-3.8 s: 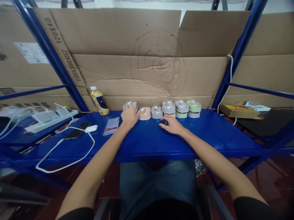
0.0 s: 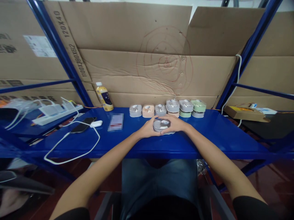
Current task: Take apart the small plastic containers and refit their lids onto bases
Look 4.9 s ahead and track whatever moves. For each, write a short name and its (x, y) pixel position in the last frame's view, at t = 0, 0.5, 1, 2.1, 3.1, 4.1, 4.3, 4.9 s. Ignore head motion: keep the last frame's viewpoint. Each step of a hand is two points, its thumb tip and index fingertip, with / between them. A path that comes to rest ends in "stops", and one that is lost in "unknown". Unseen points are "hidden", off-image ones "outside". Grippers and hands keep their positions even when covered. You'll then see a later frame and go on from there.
gray plastic container: (162, 125) (158, 117) (160, 103) stops
gray plastic container: (136, 111) (136, 111) (136, 111) (133, 105) (162, 125) stops
left hand: (163, 135)/(160, 116) (158, 126)/(155, 111) (165, 106)/(156, 101) (138, 108)/(129, 105) (160, 133)/(161, 117) (162, 131)/(161, 118) (163, 133)/(160, 113) (163, 134)/(163, 117)
right hand: (162, 134)/(157, 118) (164, 125)/(166, 109) (176, 106)/(176, 106) (176, 108)/(175, 109) (167, 122)/(168, 112) (167, 126)/(166, 113) (163, 132)/(160, 116) (164, 135)/(160, 118)

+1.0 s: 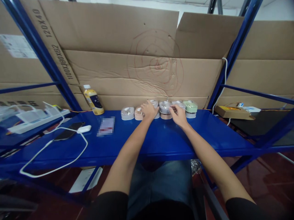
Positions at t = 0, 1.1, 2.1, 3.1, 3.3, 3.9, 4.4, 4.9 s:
gray plastic container: (128, 113) (125, 108) (155, 128) stops
left hand: (159, 108)/(149, 103) (131, 111)/(121, 107) (154, 135)/(154, 119) (155, 133)/(154, 120) (156, 136)/(153, 115) (157, 136)/(156, 119) stops
right hand: (169, 107)/(169, 108) (169, 109)/(168, 111) (160, 124)/(161, 113) (161, 128)/(159, 114) (156, 134)/(153, 118) (157, 137)/(153, 120) (158, 136)/(154, 120) (160, 135)/(155, 119)

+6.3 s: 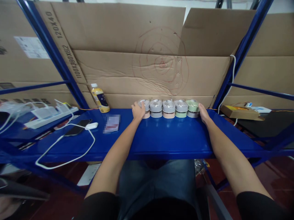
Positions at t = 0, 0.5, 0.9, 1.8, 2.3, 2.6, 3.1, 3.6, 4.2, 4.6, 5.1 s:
peach plastic container: (146, 115) (135, 115) (132, 115) stops
gray plastic container: (156, 105) (146, 105) stops
gray plastic container: (144, 105) (134, 105) stops
gray plastic container: (156, 114) (146, 114) stops
gray plastic container: (169, 106) (158, 106) stops
peach plastic container: (169, 115) (158, 115) stops
gray plastic container: (181, 106) (171, 106) stops
green plastic container: (181, 114) (171, 115) stops
green plastic container: (192, 106) (183, 105) (188, 99) (159, 125) (158, 119) (150, 112) (161, 124) (161, 126) (200, 119) (194, 111) (195, 112)
gray plastic container: (193, 114) (183, 114) (183, 111) stops
left hand: (142, 102)/(138, 102) (130, 103)/(127, 103) (133, 103)/(127, 98) (162, 135)/(159, 116) (155, 123)/(157, 120) (148, 116)/(149, 115) (162, 132)/(159, 115) (163, 136)/(161, 116) (162, 133)/(160, 120) (161, 132)/(161, 122) (162, 132)/(161, 123)
right hand: (198, 103)/(196, 103) (180, 109)/(191, 102) (186, 103)/(196, 97) (159, 133)/(158, 117) (175, 113)/(175, 109) (176, 112)/(175, 108) (161, 130)/(158, 116) (161, 134)/(158, 119) (198, 120)/(203, 113) (194, 109)/(201, 107) (181, 120)/(181, 110)

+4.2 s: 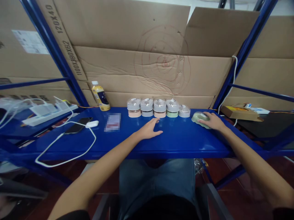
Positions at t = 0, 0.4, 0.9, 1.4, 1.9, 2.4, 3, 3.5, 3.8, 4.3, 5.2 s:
green plastic container: (200, 119) (195, 111) stops
gray plastic container: (184, 111) (184, 111) (183, 112) (182, 120) (162, 127) (161, 121) (164, 124) (164, 125) (165, 125) (183, 122) (184, 111)
left hand: (162, 132)/(161, 120) (162, 132)/(161, 121) (162, 132)/(162, 122) (163, 133)/(161, 119) (162, 134)/(161, 116) (157, 123)/(159, 121) (162, 131)/(160, 118) (164, 135)/(160, 114) (164, 135)/(161, 115) (160, 129)/(160, 122) (160, 130)/(160, 125)
right hand: (198, 120)/(202, 113) (195, 109)/(201, 107) (181, 120)/(181, 110) (177, 123)/(182, 114) (167, 123)/(167, 111) (174, 114)/(175, 107) (169, 129)/(166, 113) (166, 134)/(159, 118) (165, 133)/(159, 118) (179, 124)/(186, 114) (180, 113)/(190, 106)

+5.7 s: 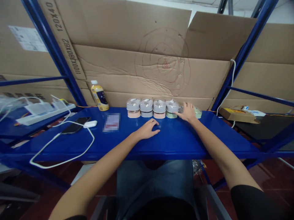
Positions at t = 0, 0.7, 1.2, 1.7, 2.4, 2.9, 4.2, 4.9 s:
gray plastic container: (172, 106) (178, 98) (161, 124) (160, 126) (160, 122) (160, 125) (193, 104) (195, 107)
left hand: (160, 131)/(159, 126) (161, 127)/(157, 118) (160, 133)/(157, 117) (160, 133)/(161, 122) (158, 127)/(157, 121) (161, 134)/(157, 115) (156, 121)/(153, 112) (156, 121)/(153, 114)
right hand: (174, 111)/(184, 103) (178, 103)/(183, 98) (166, 132)/(160, 118) (168, 120)/(168, 111) (170, 117)/(169, 108) (160, 133)/(155, 118) (188, 106)/(199, 104) (166, 119)/(169, 109)

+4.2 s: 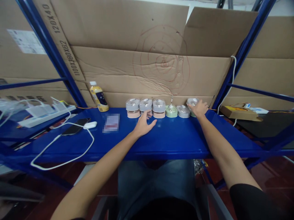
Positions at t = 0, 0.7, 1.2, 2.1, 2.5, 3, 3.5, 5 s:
gray plastic container: (159, 106) (159, 106) (159, 106) (159, 106) (159, 106) (159, 106) (159, 106) (163, 119)
green plastic container: (171, 111) (171, 112) (174, 123) (155, 113) (163, 127) (164, 127) (170, 126) (170, 110)
left hand: (156, 120)/(152, 112) (156, 121)/(153, 113) (158, 124)/(154, 114) (154, 119)/(155, 118) (162, 133)/(162, 120) (163, 137)/(162, 113) (159, 130)/(157, 116) (160, 127)/(153, 112)
right hand: (188, 105)/(200, 103) (166, 119)/(169, 108) (166, 122)/(173, 115) (174, 113)/(176, 105) (171, 125)/(168, 111) (164, 134)/(157, 119) (171, 136)/(169, 119) (169, 122)/(166, 112)

